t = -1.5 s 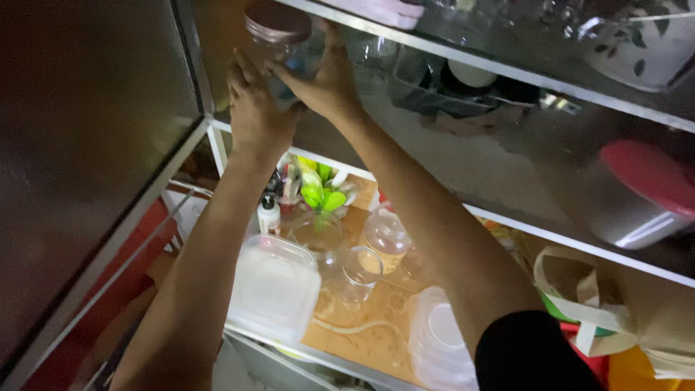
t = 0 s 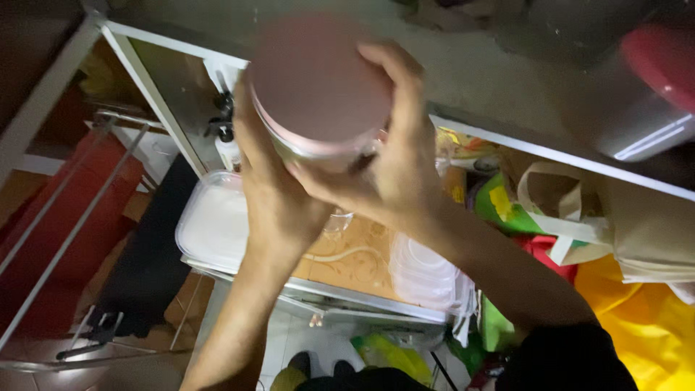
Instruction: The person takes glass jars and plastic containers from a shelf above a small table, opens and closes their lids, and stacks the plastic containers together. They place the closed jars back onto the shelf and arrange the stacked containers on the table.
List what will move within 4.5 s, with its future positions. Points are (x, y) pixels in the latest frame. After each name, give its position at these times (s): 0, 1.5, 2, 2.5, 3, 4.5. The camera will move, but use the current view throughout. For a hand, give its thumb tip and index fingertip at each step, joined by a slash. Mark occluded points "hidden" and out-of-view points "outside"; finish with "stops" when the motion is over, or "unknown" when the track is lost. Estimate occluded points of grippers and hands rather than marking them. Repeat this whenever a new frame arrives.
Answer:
pink round lid: (318, 81) (370, 255) (373, 259) (375, 263) (376, 260) (442, 249)
small clear plastic jar with blue label: (323, 161) (361, 271) (361, 278) (363, 280) (363, 277) (370, 267)
left hand: (365, 154)/(245, 85) (372, 282)/(355, 249) (372, 286)/(369, 264) (385, 291)/(358, 251) (386, 294)/(355, 251) (386, 290)/(356, 246)
right hand: (289, 163)/(369, 54) (352, 273)/(381, 238) (364, 282)/(376, 239) (364, 284)/(380, 240) (364, 283)/(377, 236) (425, 265)/(441, 233)

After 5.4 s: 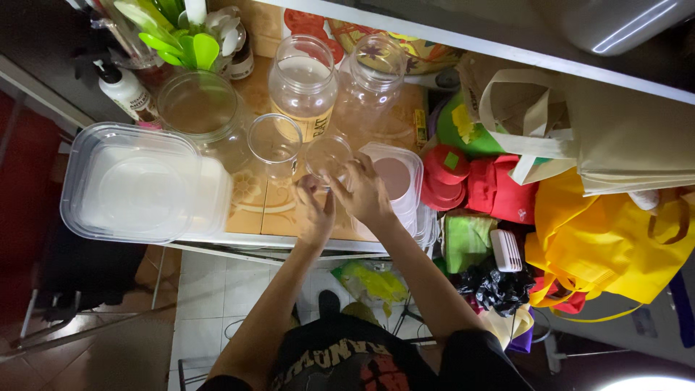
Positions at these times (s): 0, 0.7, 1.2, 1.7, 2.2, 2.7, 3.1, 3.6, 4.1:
small clear plastic jar with blue label: (327, 163) (323, 134) stops
left hand: (331, 190)/(315, 177) (333, 201)/(313, 164) outside unknown

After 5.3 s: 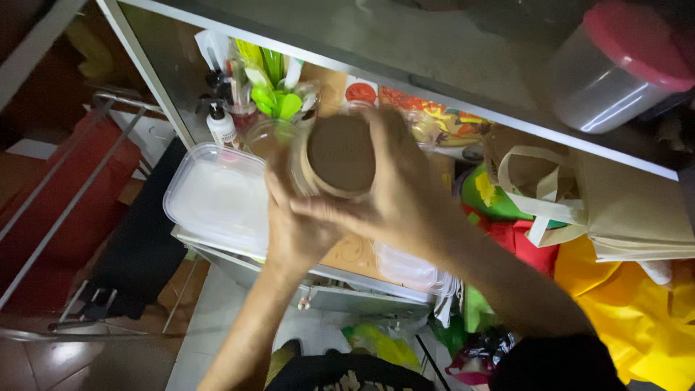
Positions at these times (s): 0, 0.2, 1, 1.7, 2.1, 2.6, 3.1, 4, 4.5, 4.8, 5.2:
gold metal lid: (341, 154) (351, 206) (352, 221) (353, 216) (354, 217) (351, 213) (351, 213) (357, 218) (358, 217) (365, 215) (370, 216)
short clear glass jar: (323, 179) (336, 219) (344, 232) (343, 232) (343, 232) (342, 227) (342, 227) (346, 233) (348, 230) (354, 228) (359, 227)
left hand: (358, 205)/(287, 145) (357, 233)/(313, 194) (363, 260)/(328, 219) (363, 253)/(330, 220) (355, 242)/(338, 215) (359, 244)/(339, 213) (363, 250)/(338, 212) (361, 249)/(336, 212) (361, 243)/(339, 211) stops
right hand: (301, 215)/(350, 113) (320, 245)/(362, 177) (332, 240)/(362, 216) (338, 240)/(363, 212) (337, 237)/(363, 205) (329, 224)/(358, 205) (328, 239)/(353, 202) (344, 252)/(335, 217) (344, 241)/(340, 207) (343, 245)/(349, 206) (350, 246)/(347, 210)

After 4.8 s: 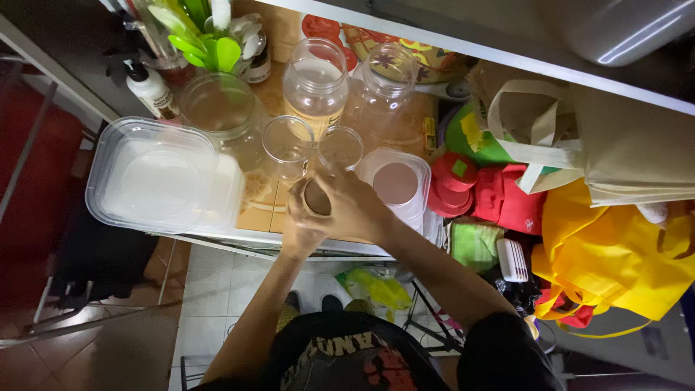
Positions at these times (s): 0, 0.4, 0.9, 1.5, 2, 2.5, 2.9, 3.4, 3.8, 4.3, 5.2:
gold metal lid: (319, 197) (325, 198) (390, 167) (424, 172) (420, 170) (409, 169) stops
short clear glass jar: (313, 206) (316, 209) (325, 201) (330, 198) (326, 197) (283, 196) (278, 191) (265, 173) stops
left hand: (333, 205)/(304, 178) (336, 208)/(306, 179) (350, 220)/(309, 181) (349, 221)/(310, 181) (348, 223)/(301, 180) (308, 214)/(258, 182) (300, 212)/(254, 191) (287, 210)/(256, 186) (234, 160)/(184, 107) outside outside
right hand: (309, 221)/(310, 173) (317, 220)/(307, 180) (375, 187)/(382, 154) (403, 187)/(426, 156) (396, 184)/(419, 154) (311, 227)/(316, 192) (293, 225)/(309, 190) (293, 214)/(304, 181) (298, 210)/(307, 172) outside outside

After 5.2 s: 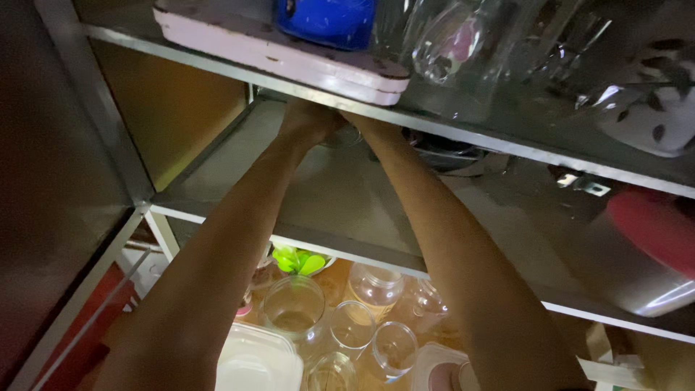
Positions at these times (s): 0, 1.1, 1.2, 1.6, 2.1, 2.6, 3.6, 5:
teal round lid: hidden (317, 150) (322, 175) (376, 306) outside outside outside outside
tall clear glass jar: (343, 128) (327, 206) (334, 232) outside outside outside outside outside
left hand: (358, 116)/(343, 91) (340, 206)/(310, 163) (351, 225)/(305, 184) (409, 390)/(310, 318) outside outside outside outside
right hand: (322, 86)/(343, 74) (274, 197)/(343, 140) (276, 223)/(354, 152) outside/(438, 285) outside outside outside outside/(411, 390)

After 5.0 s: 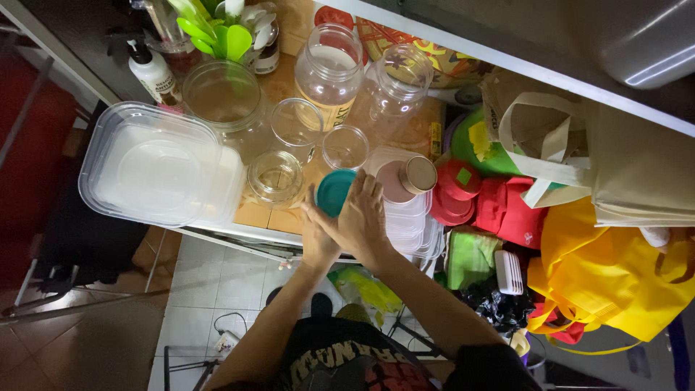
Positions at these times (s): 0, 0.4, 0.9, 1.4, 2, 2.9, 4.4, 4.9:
teal round lid: (341, 193) (340, 192) (339, 192) (342, 192) (342, 190) (373, 173) (402, 170) (415, 184)
tall clear glass jar: (336, 213) (334, 211) (333, 210) (334, 210) (334, 207) (339, 199) stops
left hand: (350, 220)/(317, 191) (349, 212)/(317, 188) (347, 208)/(315, 184) (356, 218)/(318, 183) (363, 224)/(321, 183) (366, 222)/(315, 181) (349, 243)/(309, 206) (325, 127)/(304, 73)
right hand: (307, 207)/(359, 172) (311, 206)/(353, 172) (314, 208)/(350, 167) (322, 220)/(357, 173) (320, 213)/(354, 161) (365, 209)/(365, 150) (382, 188)/(396, 148) (435, 131)/(436, 111)

